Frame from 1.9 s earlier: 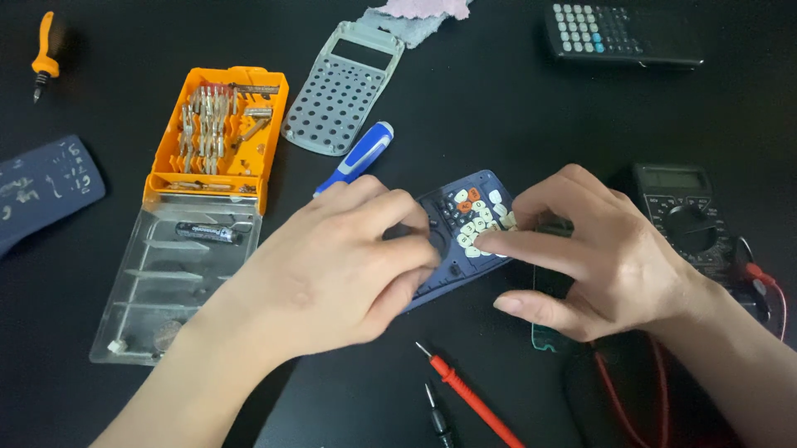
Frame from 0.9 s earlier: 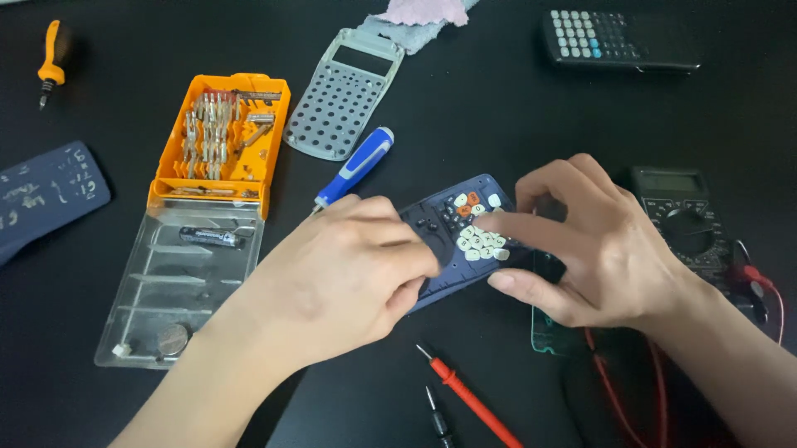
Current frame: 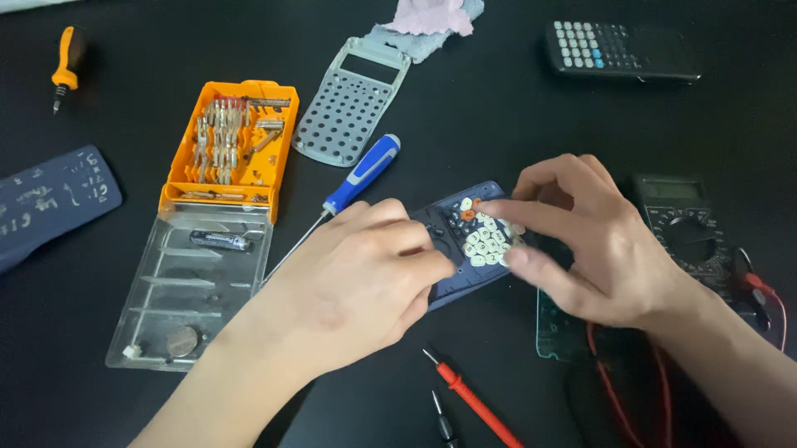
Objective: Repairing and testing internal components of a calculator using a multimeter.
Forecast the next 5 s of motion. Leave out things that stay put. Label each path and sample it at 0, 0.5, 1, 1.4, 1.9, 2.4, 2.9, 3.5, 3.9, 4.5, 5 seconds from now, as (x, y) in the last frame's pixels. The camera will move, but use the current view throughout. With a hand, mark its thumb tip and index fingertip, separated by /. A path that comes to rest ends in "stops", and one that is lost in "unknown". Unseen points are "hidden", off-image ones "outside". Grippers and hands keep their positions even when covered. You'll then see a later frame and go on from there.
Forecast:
round blue navigation button: hidden hidden hidden hidden (373, 254) (379, 257) (342, 223) hidden hidden hidden hidden
left hand: (418, 286)/(428, 282) (420, 302)/(423, 289) (413, 301)/(427, 294) (385, 197)/(404, 178) (367, 193)/(390, 176) (357, 280)/(373, 252) (319, 216)/(322, 219) (305, 262)/(348, 256) (306, 251)/(339, 245) (308, 233)/(330, 250) (356, 223)/(363, 235)
right hand: (509, 251)/(488, 214) (514, 231)/(496, 201) (495, 224)/(476, 214) (495, 227)/(463, 199) (482, 225)/(451, 201) (433, 225)/(418, 214) (429, 229)/(399, 217) (445, 227)/(421, 228) (451, 267)/(422, 264) (473, 255)/(464, 240) (493, 240)/(491, 230)

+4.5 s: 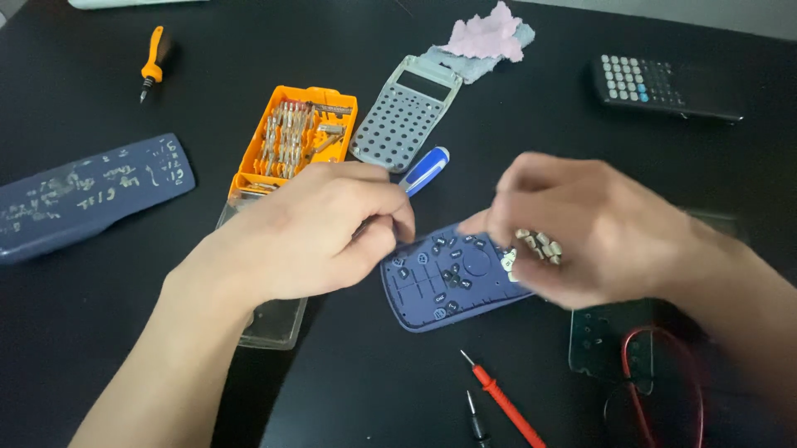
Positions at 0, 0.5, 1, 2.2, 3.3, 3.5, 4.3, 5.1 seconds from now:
left hand: (375, 226)/(389, 244) (421, 221)/(427, 232) (389, 225)/(427, 229) (388, 231)/(428, 227) (401, 225)/(440, 225) (450, 219)/(467, 192) (453, 216)/(471, 194) (436, 229)/(462, 219)
right hand: (523, 264)/(520, 248) (540, 253)/(541, 242) (522, 230)/(510, 211) (487, 241)/(484, 221) (487, 224)/(513, 163) (490, 220)/(539, 167) (582, 248)/(565, 217) (555, 288)/(554, 279)

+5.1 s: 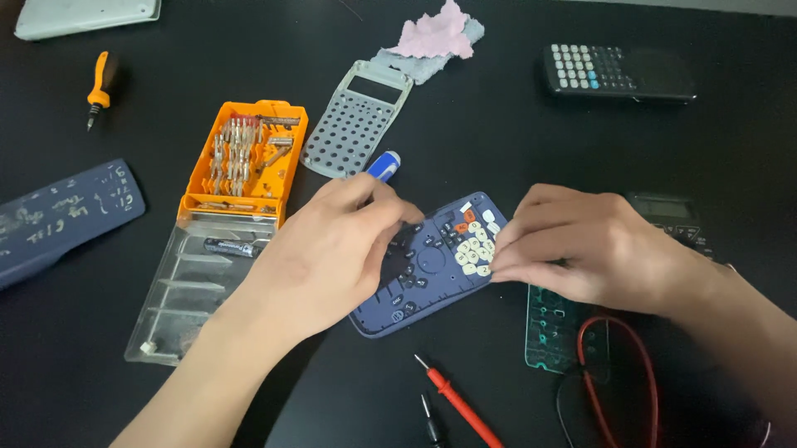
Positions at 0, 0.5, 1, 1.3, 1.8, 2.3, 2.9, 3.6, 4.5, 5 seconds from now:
small white calculator key: (484, 270) (445, 287) (434, 293) (428, 292) (438, 286) stops
left hand: (383, 234)/(409, 221) (375, 239)/(408, 223) (373, 239)/(408, 225) (376, 240)/(407, 226) (377, 237)/(406, 223) (378, 243)/(406, 227) (374, 243)/(405, 226) (420, 236)/(427, 222) (399, 248)/(420, 237) (401, 223)/(411, 220)
right hand: (507, 283)/(505, 274) (458, 301)/(430, 266) (455, 297)/(428, 256) (450, 300)/(422, 249) (459, 244)/(436, 238) (484, 213)/(468, 207) (476, 210)/(457, 209) (441, 220)/(443, 220) (519, 273)/(520, 267) (518, 271)/(511, 260)

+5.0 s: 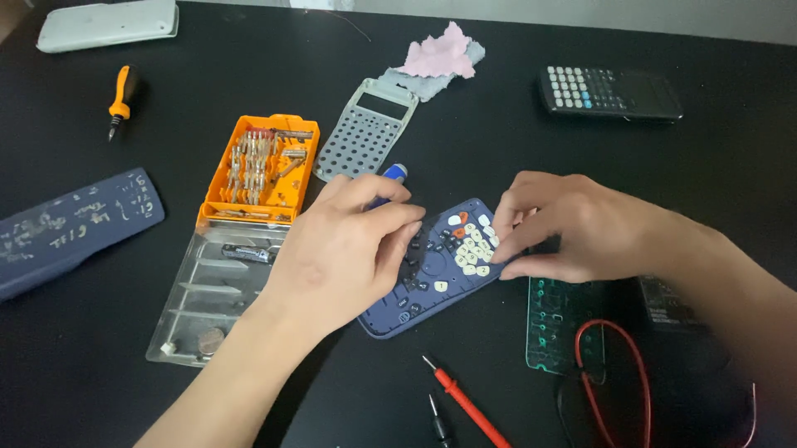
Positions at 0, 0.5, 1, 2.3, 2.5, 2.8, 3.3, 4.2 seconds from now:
blue calculator back shell holding loose keys: (433, 269) (408, 250) (404, 246) (440, 254) stops
small white calculator key: (441, 286) (423, 261) (420, 253) (459, 247) stops
left hand: (407, 226)/(417, 224) (379, 223)/(391, 213) (360, 224)/(366, 216) (384, 264)/(400, 221) (385, 277)/(404, 226) (368, 261)/(384, 204) (346, 288)/(354, 229) (375, 253)/(383, 233)
right hand: (518, 276)/(512, 265) (479, 235)/(473, 224) (464, 206)/(463, 204) (474, 181)/(455, 144) (470, 174)/(460, 141) (453, 174)/(439, 146) (418, 188)/(403, 156) (436, 232)/(419, 224)

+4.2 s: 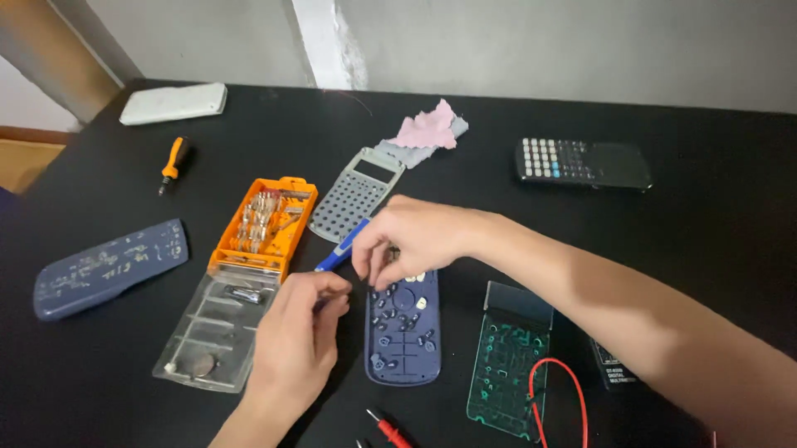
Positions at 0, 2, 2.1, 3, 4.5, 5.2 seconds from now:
green circuit board with display: (511, 360) (511, 360) (481, 308) (464, 281) stops
red multimeter probe: (398, 439) hidden hidden hidden (433, 336) (475, 274)
right hand: (389, 285)/(374, 279) (496, 309)/(464, 239) (483, 295)/(466, 239) (464, 224)/(455, 217) (464, 293)/(521, 284) (501, 147)/(512, 191)

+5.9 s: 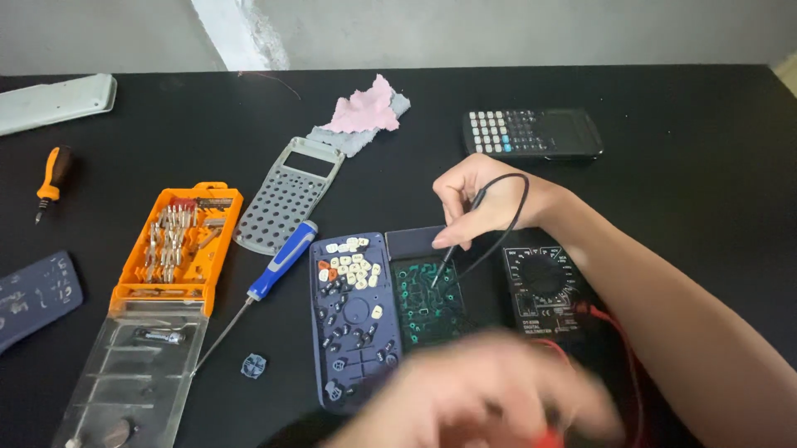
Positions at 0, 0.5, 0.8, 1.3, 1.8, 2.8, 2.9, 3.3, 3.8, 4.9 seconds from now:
red multimeter probe: (545, 439) (367, 242) (382, 275) (387, 272) (387, 274) (377, 279) (374, 284) (339, 308) (333, 307) (328, 298)
black multimeter probe: (463, 224) (461, 234) (458, 235) (458, 235) (459, 236) (457, 236) (454, 235) (411, 231) (386, 235) (424, 240)
left hand: (533, 435)/(519, 434) (369, 262)/(384, 246) (372, 283)/(396, 277) (372, 276)/(399, 274) (369, 279)/(397, 275) (370, 277)/(390, 282) (366, 280)/(388, 286) (340, 309)/(347, 314) (336, 313)/(338, 311) (321, 316)/(340, 298)
right hand: (445, 244)/(472, 227) (441, 246)/(471, 232) (443, 244)/(474, 230) (442, 243)/(472, 229) (443, 244)/(471, 230) (436, 242)/(461, 233) (435, 244)/(460, 235) (412, 185)/(408, 230) (383, 254)/(375, 249) (431, 250)/(432, 237)

